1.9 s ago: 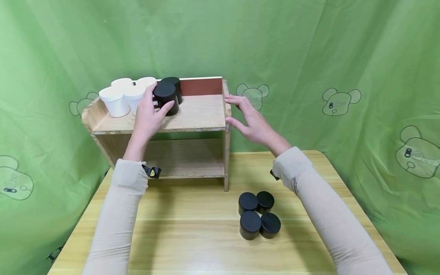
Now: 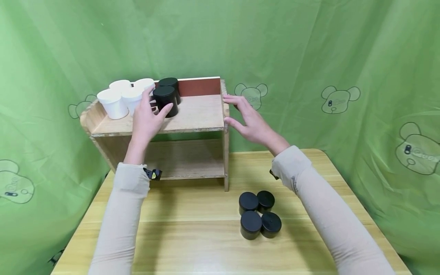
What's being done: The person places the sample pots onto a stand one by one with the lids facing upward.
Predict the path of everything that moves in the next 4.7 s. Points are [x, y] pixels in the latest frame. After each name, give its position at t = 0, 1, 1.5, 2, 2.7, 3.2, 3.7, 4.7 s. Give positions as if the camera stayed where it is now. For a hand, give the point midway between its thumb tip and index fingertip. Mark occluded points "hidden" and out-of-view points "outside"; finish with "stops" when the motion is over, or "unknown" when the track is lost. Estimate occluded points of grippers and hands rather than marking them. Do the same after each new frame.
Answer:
tall black sample pot: [248, 203] [248, 203] [248, 203] [248, 203] [248, 203] [248, 202] [248, 202] [235, 197]
left hand: [175, 96] [186, 125] [215, 158] [238, 188] [254, 199] [257, 201] [257, 201] [245, 193]

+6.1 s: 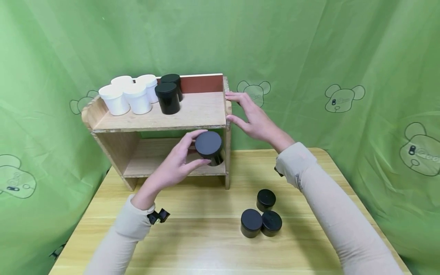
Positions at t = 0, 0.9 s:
tall black sample pot: [210, 147] [201, 88]
left hand: [219, 147] [211, 88]

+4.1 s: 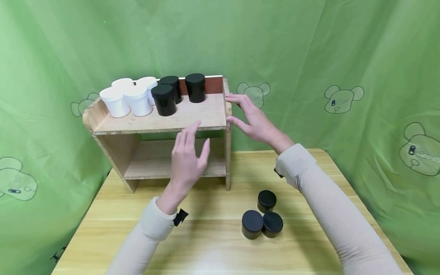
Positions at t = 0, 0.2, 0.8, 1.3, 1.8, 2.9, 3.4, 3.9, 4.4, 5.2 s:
tall black sample pot: [252, 225] [252, 225] [252, 225] [252, 223] [253, 223] [237, 199] [225, 174] [216, 155] [206, 134] [197, 98]
left hand: [216, 130] [230, 153] [257, 214] [263, 223] [264, 221] [250, 198] [238, 172] [229, 154] [219, 134] [209, 96]

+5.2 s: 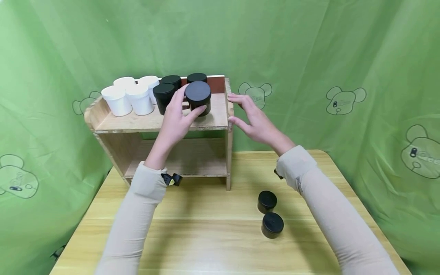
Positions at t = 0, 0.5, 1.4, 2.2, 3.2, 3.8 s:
left hand: [211, 96] [210, 94] [207, 93] [206, 92] [202, 94] [195, 106]

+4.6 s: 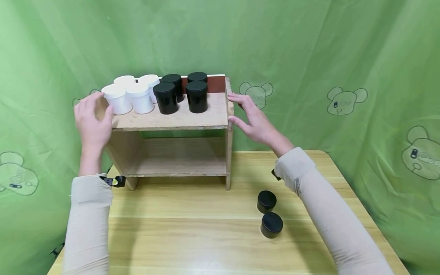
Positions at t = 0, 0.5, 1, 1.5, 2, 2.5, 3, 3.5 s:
short black sample pot: [266, 202] [266, 202] [266, 202] [266, 202] [267, 201] [266, 180] [258, 141] [246, 110]
right hand: [239, 108] [244, 107] [270, 156] [274, 191] [274, 196] [275, 175] [269, 136] [255, 102]

